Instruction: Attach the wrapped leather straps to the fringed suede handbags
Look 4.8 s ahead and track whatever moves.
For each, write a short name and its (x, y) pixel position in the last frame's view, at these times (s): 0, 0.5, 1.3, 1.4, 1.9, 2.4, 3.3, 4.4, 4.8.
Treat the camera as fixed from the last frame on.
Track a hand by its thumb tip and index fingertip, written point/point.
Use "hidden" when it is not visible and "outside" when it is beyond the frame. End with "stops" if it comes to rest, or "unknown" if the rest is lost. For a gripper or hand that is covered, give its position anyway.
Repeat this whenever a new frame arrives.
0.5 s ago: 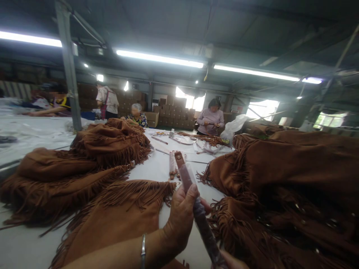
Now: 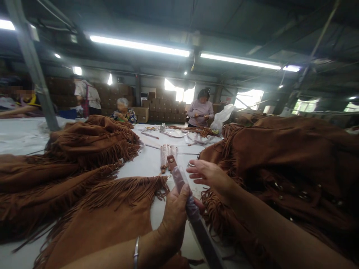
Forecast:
brown fringed suede handbag: (108, 228) (108, 228) (122, 203) (121, 207) (118, 215) (116, 213) (117, 215) (116, 221) (115, 225)
plastic-wrapped brown leather strap: (203, 236) (211, 215) (200, 202) (201, 203) (199, 208) (180, 203) (188, 206) (188, 209) (188, 205)
left hand: (190, 182)/(191, 192) (169, 182)/(164, 183) (165, 183)/(164, 178) (165, 185)/(164, 178) (164, 186)/(162, 182) (160, 191)/(160, 187) (159, 189)/(163, 184) (159, 194)/(158, 189) (160, 196)/(157, 193)
right hand: (192, 162)/(187, 166) (173, 165)/(173, 171) (172, 174)/(171, 178) (175, 173)/(173, 177) (171, 177)/(172, 184) (161, 181)/(164, 188) (166, 179)/(167, 190) (163, 181)/(166, 190) (162, 182)/(167, 191)

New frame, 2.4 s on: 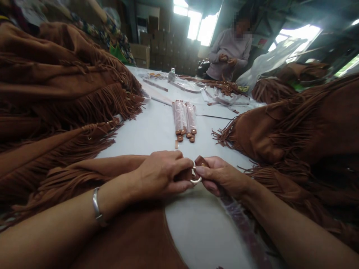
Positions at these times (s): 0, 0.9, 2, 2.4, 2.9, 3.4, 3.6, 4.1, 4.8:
brown fringed suede handbag: (112, 241) (115, 247) (116, 251) (116, 252) (121, 254) (127, 251) (129, 252) (133, 254) (134, 242)
plastic-wrapped brown leather strap: (245, 228) (256, 230) (255, 235) (261, 233) (270, 240) (278, 250) (280, 256) outside (280, 245)
left hand: (191, 183)/(188, 173) (188, 177)/(192, 168) (188, 184)/(183, 174) (188, 187)/(182, 178) (189, 187)/(184, 178) (189, 187)/(184, 179) (189, 188)/(186, 179) (188, 193)/(187, 182) (192, 189)/(195, 178)
right hand: (195, 169)/(197, 177) (201, 163)/(200, 178) (195, 165)/(197, 178) (194, 169)/(202, 183) (190, 171)/(202, 183) (191, 172)/(195, 180) (193, 172)/(196, 178) (191, 181)/(195, 189) (201, 179)/(208, 190)

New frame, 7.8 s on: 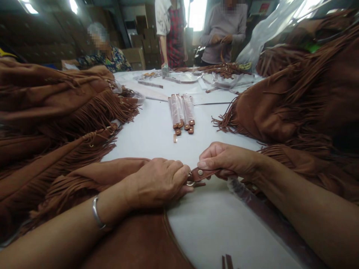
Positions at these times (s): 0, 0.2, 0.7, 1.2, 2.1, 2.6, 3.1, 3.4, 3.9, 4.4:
brown fringed suede handbag: (118, 243) (116, 244) (113, 242) (112, 236) (114, 230) (129, 233) (143, 236) outside hidden hidden
plastic-wrapped brown leather strap: (260, 211) (259, 210) (255, 215) (244, 219) (256, 216) (266, 208) (258, 189) (262, 177) (287, 187) (290, 203)
left hand: (191, 190)/(184, 180) (188, 185)/(181, 177) (186, 179)/(183, 169) (181, 174)/(176, 159) (171, 168)/(174, 167) unknown
right hand: (198, 166)/(212, 174) (196, 170)/(210, 180) (195, 162)/(205, 175) (188, 159)/(193, 179) (195, 154)/(203, 170) (232, 150)/(217, 147) (278, 227)/(280, 228) (280, 218)/(274, 214) (291, 218)/(287, 222) (255, 227)/(247, 230)

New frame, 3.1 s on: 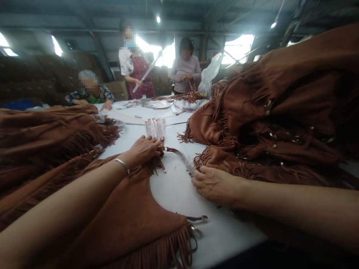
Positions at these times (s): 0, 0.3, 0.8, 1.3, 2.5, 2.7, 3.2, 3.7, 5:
brown fringed suede handbag: (118, 213) (109, 228) (121, 227) (121, 227) (110, 195) (104, 189) (102, 190) (101, 189) (105, 194)
plastic-wrapped brown leather strap: (194, 171) (189, 161) (191, 161) (189, 167) (183, 155) (177, 156) (173, 158) (172, 159) (179, 160)
left hand: (161, 151)/(161, 146) (161, 158)/(158, 157) (175, 166)/(170, 177) (179, 166)/(173, 177) (175, 183)/(167, 185) (168, 179)/(161, 179) (167, 185)/(165, 187) (168, 182)/(170, 182) (173, 191)/(167, 191)
right hand: (203, 190)/(204, 190) (196, 180)/(195, 180) (198, 177)/(196, 180) (169, 178)/(169, 183) (177, 158)/(181, 167) (170, 155)/(175, 164) (161, 169)/(169, 173) (162, 166)/(165, 173) (166, 177)/(174, 182)

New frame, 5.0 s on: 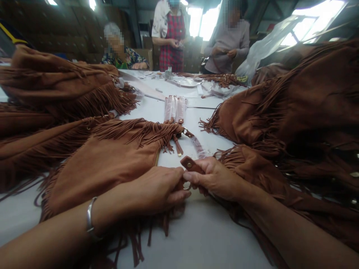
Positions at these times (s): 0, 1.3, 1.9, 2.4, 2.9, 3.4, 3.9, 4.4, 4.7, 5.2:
plastic-wrapped brown leather strap: (204, 156) (197, 154) (197, 154) (194, 155) (197, 161) (195, 160) (198, 160) (198, 159) (203, 163) (213, 159)
left hand: (186, 192)/(178, 188) (185, 187)/(181, 181) (184, 186)/(183, 175) (184, 190)/(186, 179) (187, 194)/(180, 187) (186, 195)/(182, 184) (186, 191)/(183, 183) (190, 201)/(182, 193) (192, 207)/(182, 198) (185, 198)/(181, 192)
right hand: (182, 174)/(190, 182) (189, 161)/(195, 177) (187, 161)/(194, 176) (187, 167)/(197, 182) (188, 179)/(201, 190) (187, 182)/(200, 192) (188, 185)/(198, 195) (193, 190)/(208, 195) (197, 199)/(211, 203) (196, 187)/(204, 193)

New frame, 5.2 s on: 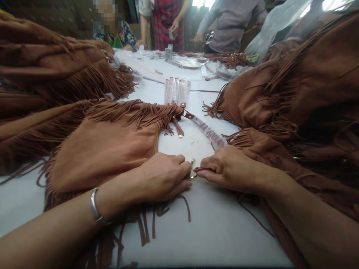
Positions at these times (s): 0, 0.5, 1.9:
plastic-wrapped brown leather strap: (219, 141) (220, 149) (223, 151)
left hand: (189, 180)/(185, 175) (185, 182)/(186, 183) (189, 182)/(182, 176)
right hand: (200, 170)/(209, 175) (198, 181)/(207, 183) (199, 175)/(212, 185)

